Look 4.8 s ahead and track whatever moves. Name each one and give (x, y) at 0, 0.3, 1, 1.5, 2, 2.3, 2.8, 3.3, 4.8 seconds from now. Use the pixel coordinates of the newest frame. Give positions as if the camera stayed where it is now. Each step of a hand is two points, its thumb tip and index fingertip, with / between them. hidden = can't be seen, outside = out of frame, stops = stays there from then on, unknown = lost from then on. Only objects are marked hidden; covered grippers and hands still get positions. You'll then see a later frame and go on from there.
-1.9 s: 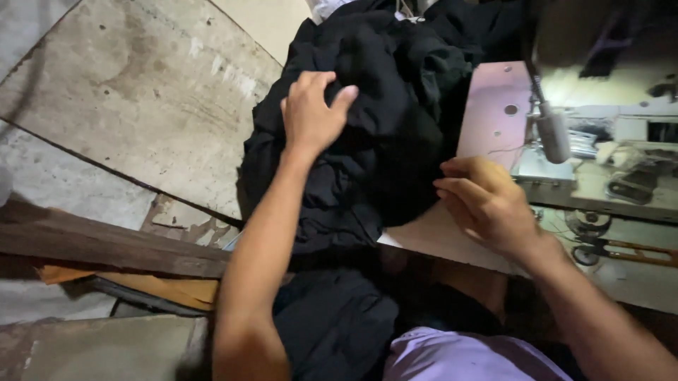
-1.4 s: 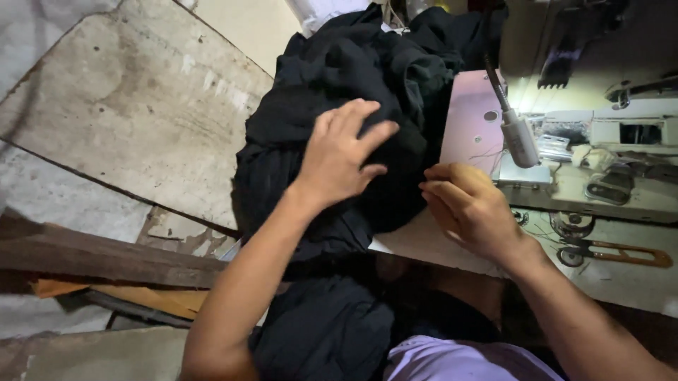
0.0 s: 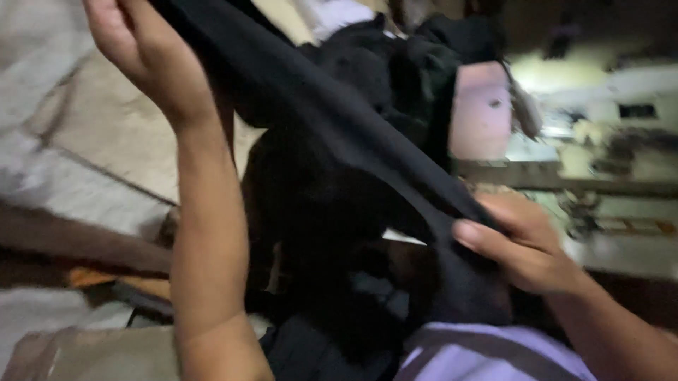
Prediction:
black shirt: (339, 148) (410, 185) (381, 171) (390, 174) (391, 176) (390, 175) (388, 177) (388, 177) (378, 156)
right hand: (452, 227)/(471, 241) (517, 197)/(494, 189) (521, 193)/(520, 196) (518, 197)/(521, 179) (510, 212)/(514, 206) (519, 213)/(516, 212) (512, 224)/(513, 229) (529, 202)/(526, 214) (532, 200)/(532, 186)

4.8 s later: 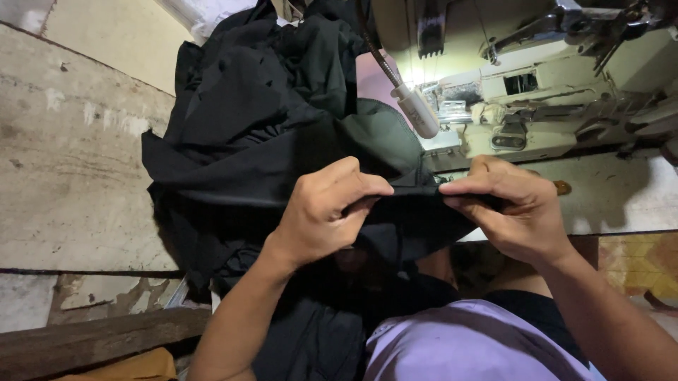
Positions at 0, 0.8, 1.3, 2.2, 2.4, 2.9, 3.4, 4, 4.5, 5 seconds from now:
black shirt: (297, 164) (305, 169) (293, 163) (285, 164) (284, 173) (298, 180) (327, 173) (306, 172) (311, 182) (306, 181)
left hand: (370, 190)/(386, 189) (394, 113)/(400, 109) (395, 107)/(394, 106) (394, 95)/(399, 83) (362, 165)/(346, 177) (405, 218)/(406, 193) (339, 192)/(318, 183) (338, 222)/(336, 233) (361, 235)/(360, 241) (367, 236)/(365, 231)
right hand: (448, 201)/(445, 188) (447, 178)/(436, 180) (439, 169)/(431, 162) (431, 155)/(421, 150) (429, 154)/(419, 145) (422, 204)/(415, 187) (445, 186)/(444, 168) (334, 247)/(332, 233) (398, 203)/(381, 204) (402, 199)/(393, 192)

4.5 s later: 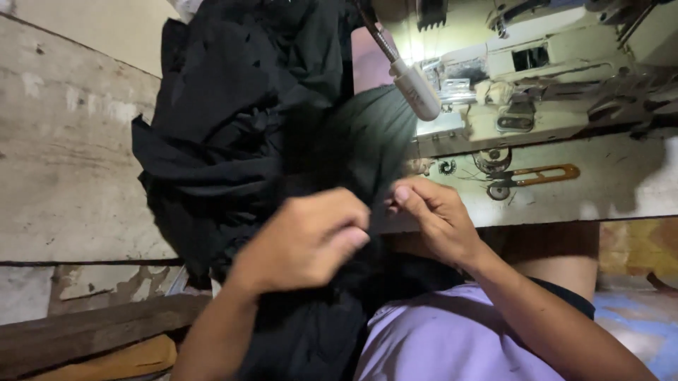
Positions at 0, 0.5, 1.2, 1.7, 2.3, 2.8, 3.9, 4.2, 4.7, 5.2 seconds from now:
black shirt: (307, 169) (302, 167) (301, 154) (305, 153) (307, 161) (318, 155) (324, 170) (328, 159) (306, 171) (309, 174)
left hand: (361, 227)/(360, 233) (367, 226)/(365, 221) (346, 193)/(338, 185) (351, 197)/(358, 197) (365, 176)/(368, 173) (321, 181)/(325, 181) (402, 245)/(417, 244) (375, 214)/(375, 206) (410, 147)/(417, 137) (417, 132)/(419, 131)
right hand: (400, 190)/(382, 191) (404, 185)/(395, 178) (415, 180)/(407, 169) (416, 180)/(407, 173) (406, 189)/(398, 185) (418, 182)/(408, 178) (430, 152)/(428, 166) (432, 154)/(423, 137) (441, 164)/(433, 153) (450, 150)/(436, 142)

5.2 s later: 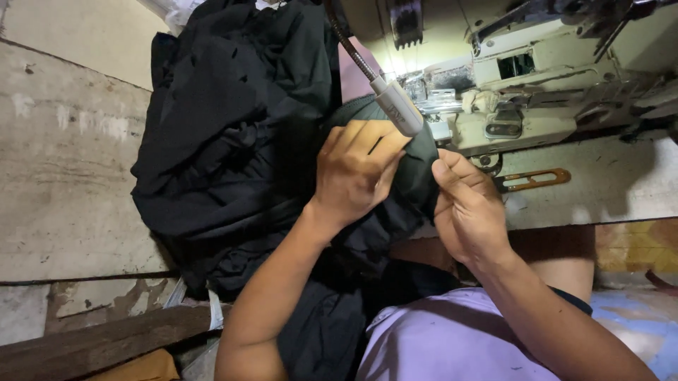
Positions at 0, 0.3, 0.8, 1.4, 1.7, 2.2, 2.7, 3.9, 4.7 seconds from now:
black shirt: (297, 190) (297, 191) (294, 190) (295, 191) (306, 197) (307, 185) (308, 185) (370, 210) (384, 209)
left hand: (401, 147)/(403, 145) (393, 139)/(393, 140) (396, 149)/(393, 151) (395, 150)/(393, 145) (395, 163)/(399, 140) (390, 160)/(398, 139) (396, 155)/(395, 139) (380, 132)/(385, 132) (401, 142)/(410, 135)
right hand: (436, 162)/(423, 154) (435, 162)/(424, 155) (432, 167)/(422, 159) (427, 179)/(413, 181) (432, 175)/(425, 195) (434, 181)/(426, 203) (440, 170)/(426, 194) (417, 174)/(405, 157) (456, 183)/(440, 163)

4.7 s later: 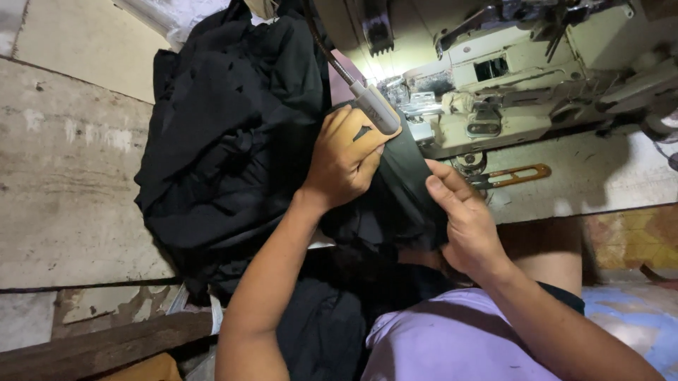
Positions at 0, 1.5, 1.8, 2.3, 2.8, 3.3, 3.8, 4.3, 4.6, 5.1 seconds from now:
black shirt: (371, 206) (366, 207) (362, 198) (352, 179) (350, 178) (336, 165) (310, 186) (328, 175) (310, 181) (301, 179)
left hand: (383, 143)/(391, 136) (382, 152)/(385, 140) (372, 133)/(372, 122) (353, 110)/(364, 98) (346, 105)/(361, 95) (371, 201)/(373, 178) (380, 204)/(385, 175) (302, 194)/(291, 205) (322, 239)/(312, 246) (345, 231)/(345, 234)
right hand: (437, 179)/(423, 162) (437, 201)/(429, 220) (425, 182)/(422, 203) (406, 165)/(433, 188) (403, 166)/(411, 182) (405, 171)/(398, 170) (410, 179)/(406, 191) (404, 177)/(421, 194) (326, 238)/(325, 231) (398, 185)/(387, 193)

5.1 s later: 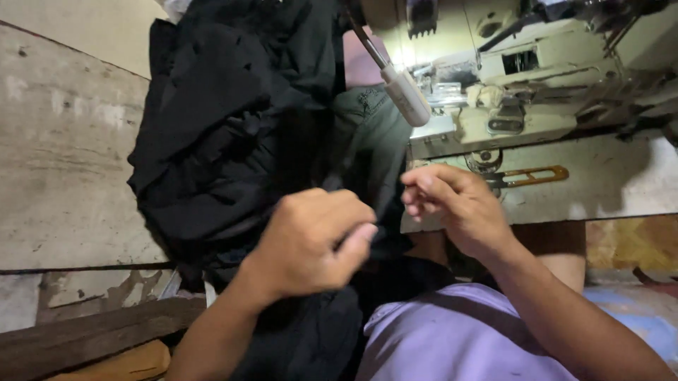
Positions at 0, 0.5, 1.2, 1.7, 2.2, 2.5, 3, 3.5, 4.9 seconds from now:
black shirt: (323, 169) (341, 180) (346, 183) (346, 156) (390, 192) (387, 188) (391, 190) (389, 197) (380, 186)
left hand: (368, 228)/(367, 230) (407, 241)/(398, 244) (403, 256)/(388, 257) (400, 213)/(404, 193) (394, 151)/(394, 130) (382, 131)/(383, 114) (382, 154)/(412, 129) (385, 146)/(407, 132) (387, 139)/(384, 122)
right hand: (420, 180)/(405, 188) (430, 177)/(424, 182) (434, 180)/(418, 188) (436, 191)/(436, 188) (435, 182)/(424, 165) (441, 167)/(427, 153) (454, 167)/(441, 157) (449, 176)/(433, 171) (428, 152)/(426, 164)

